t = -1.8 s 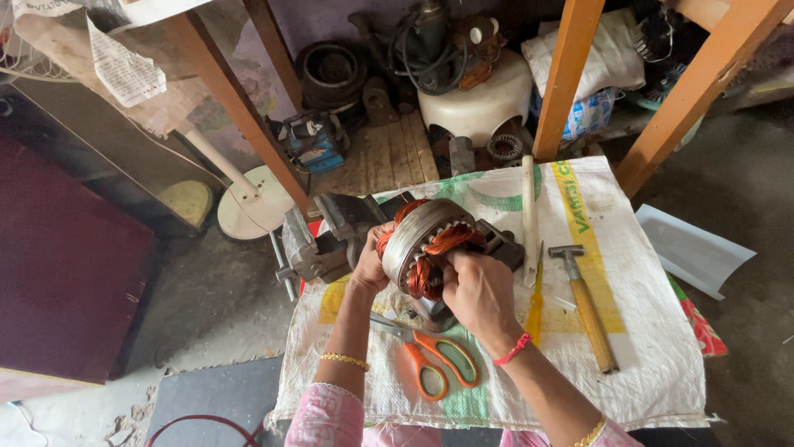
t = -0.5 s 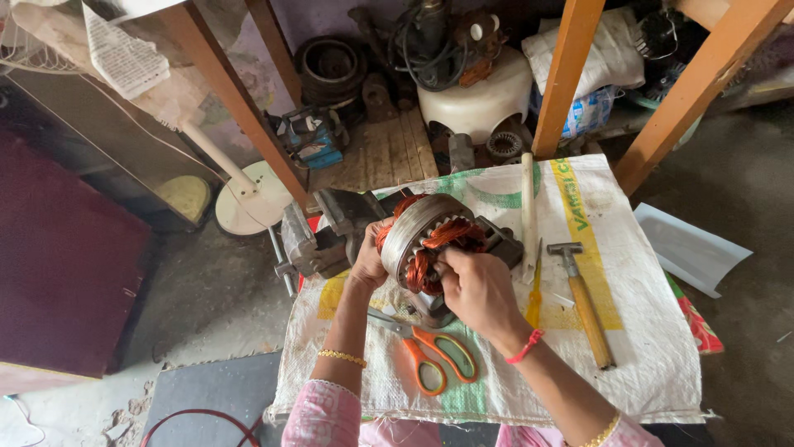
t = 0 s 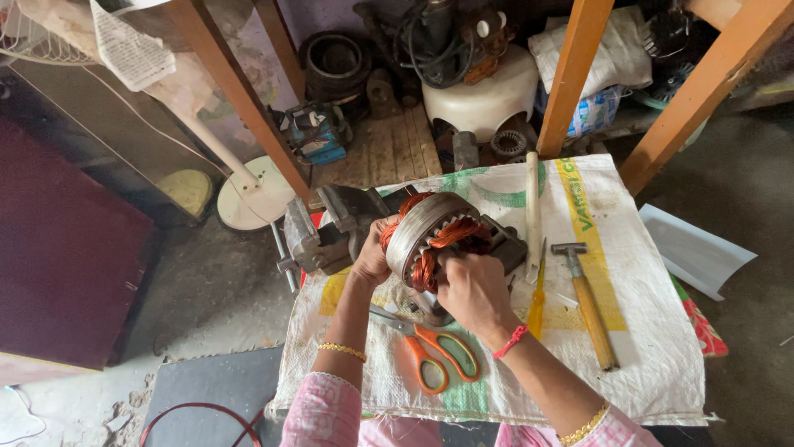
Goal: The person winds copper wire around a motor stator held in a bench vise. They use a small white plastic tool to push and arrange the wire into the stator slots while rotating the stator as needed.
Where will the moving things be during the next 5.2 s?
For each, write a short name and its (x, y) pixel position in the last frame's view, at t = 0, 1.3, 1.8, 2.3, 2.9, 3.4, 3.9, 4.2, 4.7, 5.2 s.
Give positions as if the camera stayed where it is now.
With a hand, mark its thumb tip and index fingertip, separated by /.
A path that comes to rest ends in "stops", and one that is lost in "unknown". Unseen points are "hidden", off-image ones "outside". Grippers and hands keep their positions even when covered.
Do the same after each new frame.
right hand: (445, 280)/(452, 281) (465, 267)/(468, 266) (458, 259)/(455, 249) (459, 258)/(459, 261) (465, 271)/(461, 272) (476, 275)/(473, 273) (453, 270)/(452, 268) (453, 265)/(451, 264) (452, 277)/(457, 285) (452, 274)/(459, 278)

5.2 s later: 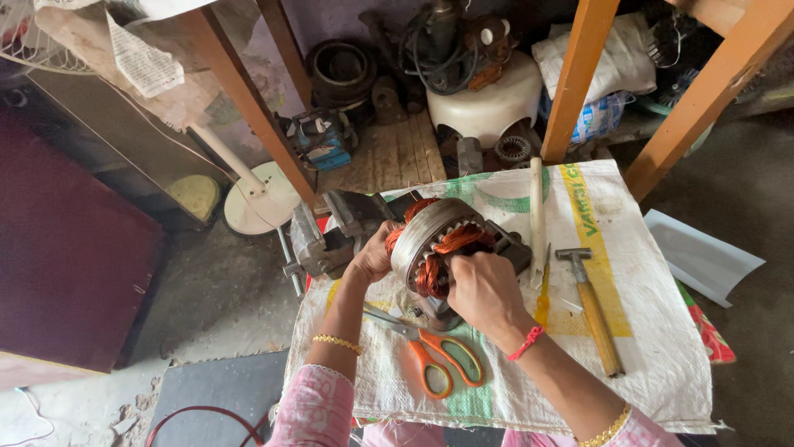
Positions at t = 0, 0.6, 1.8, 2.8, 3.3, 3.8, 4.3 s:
left hand: (414, 241)/(409, 229) (419, 238)/(422, 242) (410, 240)/(407, 232) (409, 241)/(412, 239) stops
right hand: (457, 277)/(464, 281) (462, 281)/(461, 277) (452, 268)/(451, 268) (458, 294)/(461, 292) (461, 272)/(453, 268) (461, 276)/(461, 272) (462, 281)/(455, 279)

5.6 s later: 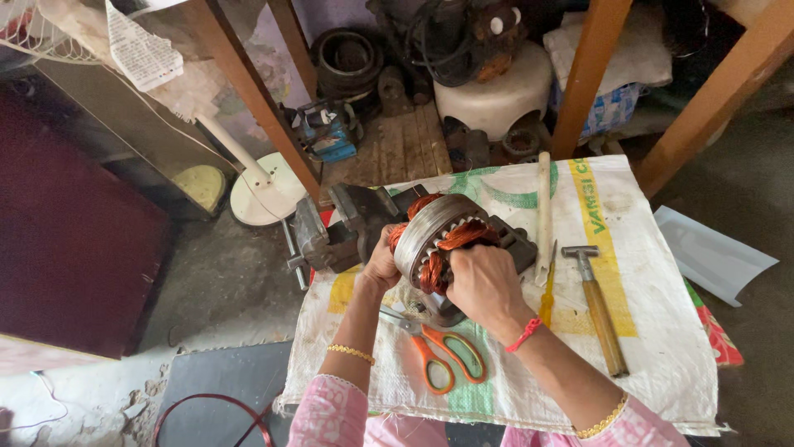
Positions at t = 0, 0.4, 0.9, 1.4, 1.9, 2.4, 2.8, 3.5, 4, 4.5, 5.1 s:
right hand: (459, 277)/(464, 275) (458, 277)/(463, 276) (462, 277)/(459, 274) (465, 268)/(464, 266) (465, 271)/(469, 269) (480, 284)/(475, 287) (477, 270)/(473, 271) (451, 277)/(457, 270) (460, 281)/(467, 280) (465, 293)/(464, 289) (465, 272)/(465, 272)

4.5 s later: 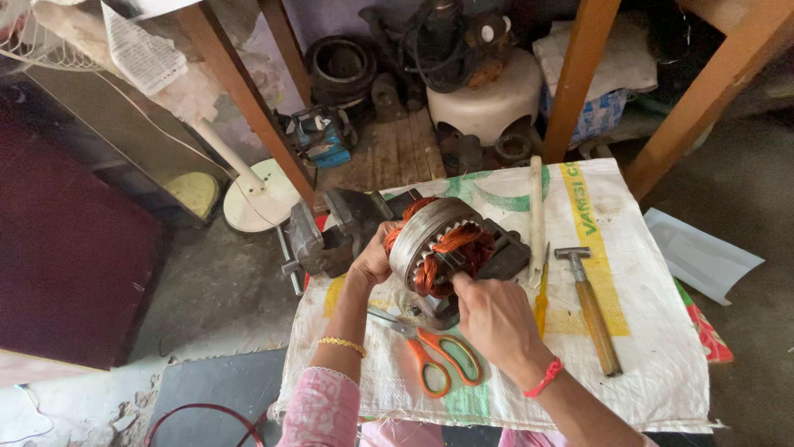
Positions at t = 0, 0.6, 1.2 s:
right hand: (460, 291)/(458, 287) (460, 269)/(460, 270) (466, 276)/(469, 280)

